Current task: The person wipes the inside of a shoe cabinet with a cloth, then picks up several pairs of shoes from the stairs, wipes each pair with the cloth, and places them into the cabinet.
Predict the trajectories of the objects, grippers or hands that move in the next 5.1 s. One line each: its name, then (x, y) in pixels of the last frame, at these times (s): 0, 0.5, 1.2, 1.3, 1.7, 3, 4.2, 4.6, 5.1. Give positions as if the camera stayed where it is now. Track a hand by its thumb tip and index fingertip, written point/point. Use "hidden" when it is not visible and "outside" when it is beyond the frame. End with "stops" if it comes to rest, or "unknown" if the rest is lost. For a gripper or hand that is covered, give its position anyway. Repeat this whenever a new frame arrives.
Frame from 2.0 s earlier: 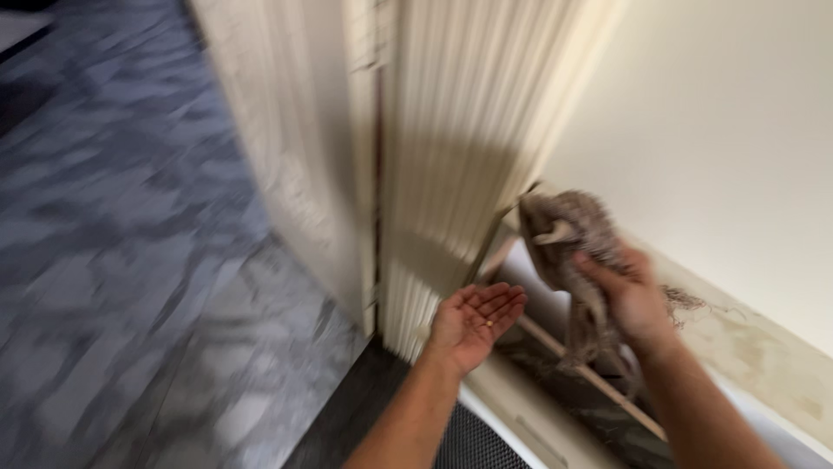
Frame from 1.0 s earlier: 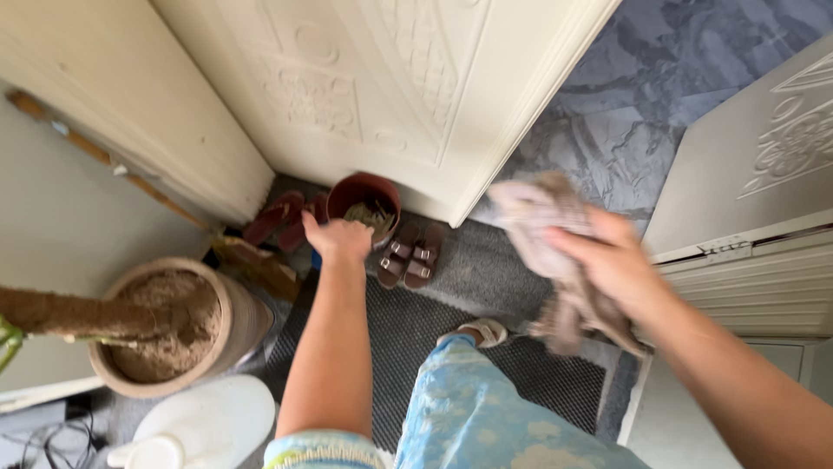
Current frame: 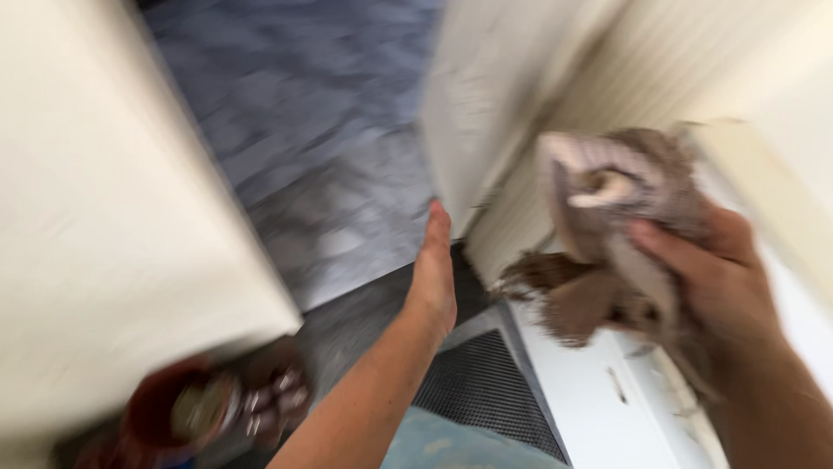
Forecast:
brown ribbed cloth: (618, 228) (827, 461) (684, 332) (649, 277) (667, 321) (599, 332) (582, 262) (612, 362) outside
cream tilt-out shoe cabinet door: hidden (712, 375) (661, 364) (649, 362) (620, 388) (676, 351) (681, 332) (664, 353) (648, 370)
left hand: (437, 212)/(441, 218) (675, 285)/(652, 254) (633, 326)/(624, 302) (619, 333)/(616, 306) (584, 330)/(583, 305) (663, 333)/(665, 284) (673, 313)/(672, 264) (642, 321)/(644, 266) outside/(703, 419)
right hand: (636, 230)/(625, 211) (824, 455)/(831, 444) (667, 313)/(653, 312) (632, 247)/(616, 249) (682, 317)/(653, 322) (616, 348)/(607, 347) (589, 274)/(585, 266) (634, 381)/(631, 370) outside

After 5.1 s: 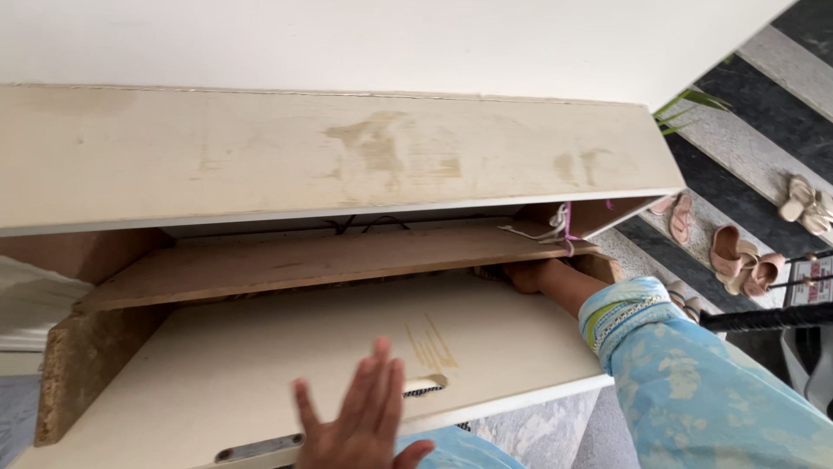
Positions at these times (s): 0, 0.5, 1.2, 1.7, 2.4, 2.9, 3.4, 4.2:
brown ribbed cloth: (492, 272) (566, 281) (542, 278) (500, 278) (508, 267) (524, 297) (685, 417) (273, 153)
cream tilt-out shoe cabinet door: (325, 365) (336, 352) (348, 334) (336, 352) (329, 343) (332, 348) (361, 332) (370, 314)
left hand: (431, 443)/(390, 361) (508, 410)/(468, 335) (513, 399)/(478, 331) (499, 411)/(444, 349) (495, 407)/(433, 347) (498, 407)/(434, 348) (509, 410)/(453, 343) (360, 326)/(289, 277)
right hand: (504, 267)/(497, 253) (598, 310)/(594, 310) (576, 313)/(564, 291) (503, 267)/(500, 258) (487, 249)/(484, 231) (487, 261)/(483, 255) (625, 335)/(634, 335) (261, 12)/outside

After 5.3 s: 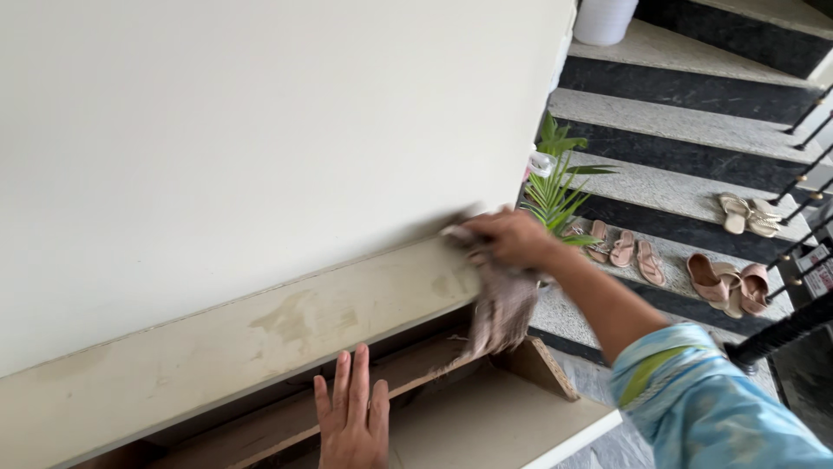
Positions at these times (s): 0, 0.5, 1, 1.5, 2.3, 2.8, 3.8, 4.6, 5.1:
brown ribbed cloth: (498, 280) (671, 280) (352, 316) (440, 291) outside outside (830, 401) (831, 366) (749, 383)
left hand: (381, 403)/(378, 383) (392, 383)/(349, 329) (275, 398)/(291, 356) outside/(275, 455) outside outside outside/(820, 377) (735, 300)/(744, 329) (661, 339)/(669, 360)
right hand: (488, 252)/(464, 228) (664, 264)/(655, 240) (353, 287)/(346, 244) (437, 282)/(439, 247) outside outside (832, 446)/(817, 409) outside (760, 384)/(742, 376)

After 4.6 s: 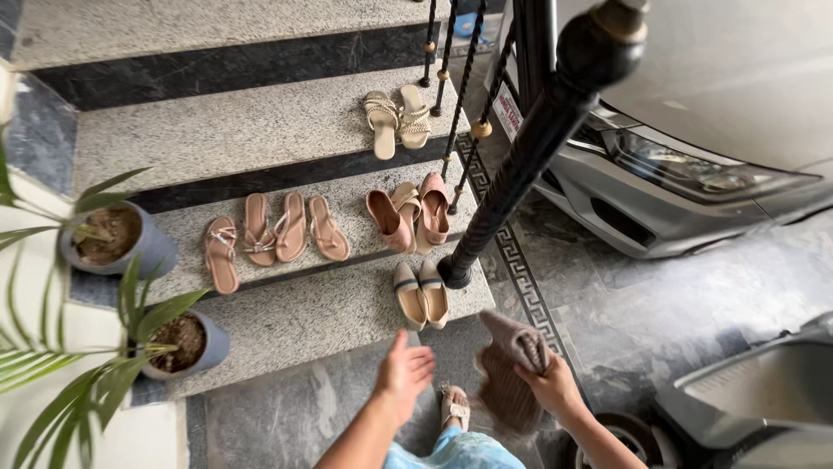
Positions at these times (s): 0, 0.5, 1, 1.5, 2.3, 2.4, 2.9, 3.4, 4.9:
brown ribbed cloth: (512, 365) (472, 351) (441, 325) (433, 346) (374, 275) (363, 262) (296, 461) outside outside
beige loafer with blue strap: (409, 296) (409, 296) (409, 296) (390, 342) (240, 323) (214, 347) outside outside outside
left hand: (402, 333)/(429, 350) (389, 333)/(408, 344) (379, 315)/(403, 317) (373, 335)/(387, 331) (193, 342)/(208, 311) (147, 409)/(175, 344) outside outside unknown
right hand: (517, 365)/(519, 351) (480, 351)/(467, 340) (444, 326)/(437, 324) (413, 376)/(402, 366) (402, 275)/(369, 237) (389, 275)/(357, 212) (329, 464)/(271, 411) outside unknown

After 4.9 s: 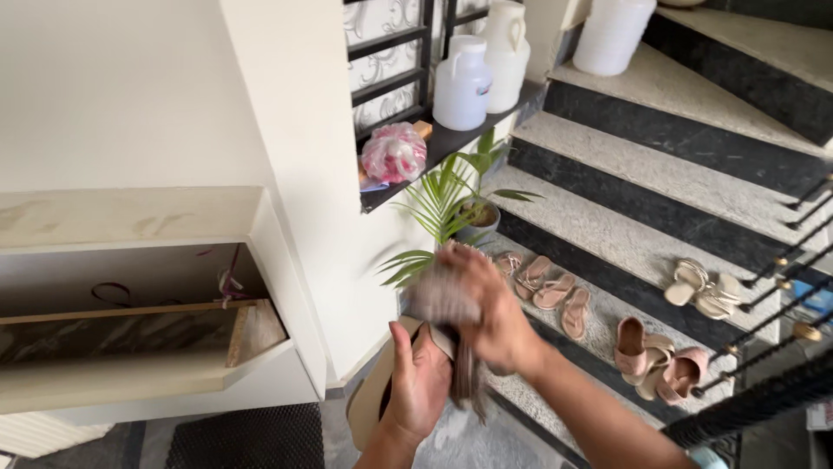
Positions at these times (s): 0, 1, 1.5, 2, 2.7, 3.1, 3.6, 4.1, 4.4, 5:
brown ribbed cloth: (449, 306) (453, 410) (488, 402) (485, 359) (507, 365) (485, 396) (416, 375) (423, 367) (415, 362) (399, 369)
beige loafer with blue strap: (391, 371) (406, 290) (457, 278) (438, 322) (453, 314) (395, 305) (210, 322) (191, 323) (194, 340) (209, 336)
left hand: (385, 325)/(456, 303) (307, 311)/(386, 261) (476, 324)/(478, 325) (463, 361)/(475, 363) (470, 344)/(478, 362) (402, 305)/(403, 320) (213, 370)/(214, 371) (166, 326)/(170, 331) (178, 317)/(183, 323) (193, 326)/(197, 328)
right hand: (455, 321)/(425, 291) (449, 405)/(453, 361) (476, 376)/(474, 348) (495, 361)/(485, 329) (518, 382)/(491, 346) (507, 404)/(462, 388) (444, 391)/(401, 358) (442, 380)/(414, 355) (433, 375)/(407, 351) (418, 383)/(390, 357)

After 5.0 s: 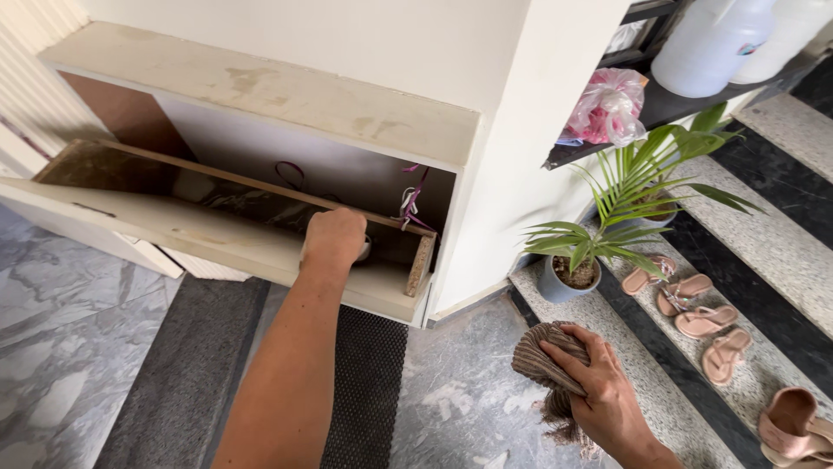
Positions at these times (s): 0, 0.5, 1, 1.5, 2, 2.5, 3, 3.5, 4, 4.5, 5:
brown ribbed cloth: (549, 361) (581, 374) (614, 413) outside outside outside outside outside (762, 396) outside (658, 464)
beige loafer with blue strap: (361, 248) (318, 254) (309, 261) stops
beige loafer with blue strap: outside outside outside outside outside outside (682, 464) (668, 428) (700, 411) (621, 291) (459, 197)
left hand: (348, 232)/(350, 234) (356, 239)/(359, 240) (373, 251)/(368, 260) (625, 416)/(636, 411) outside outside outside (636, 445)/(616, 451) (696, 413)/(667, 380) (641, 338)/(581, 280) (479, 276)/(448, 208)
right hand: (566, 384)/(544, 346) (601, 400)/(577, 360) (628, 443)/(608, 392) outside outside outside outside outside (767, 434)/(768, 388) outside/(678, 458) (659, 467)/(650, 445)

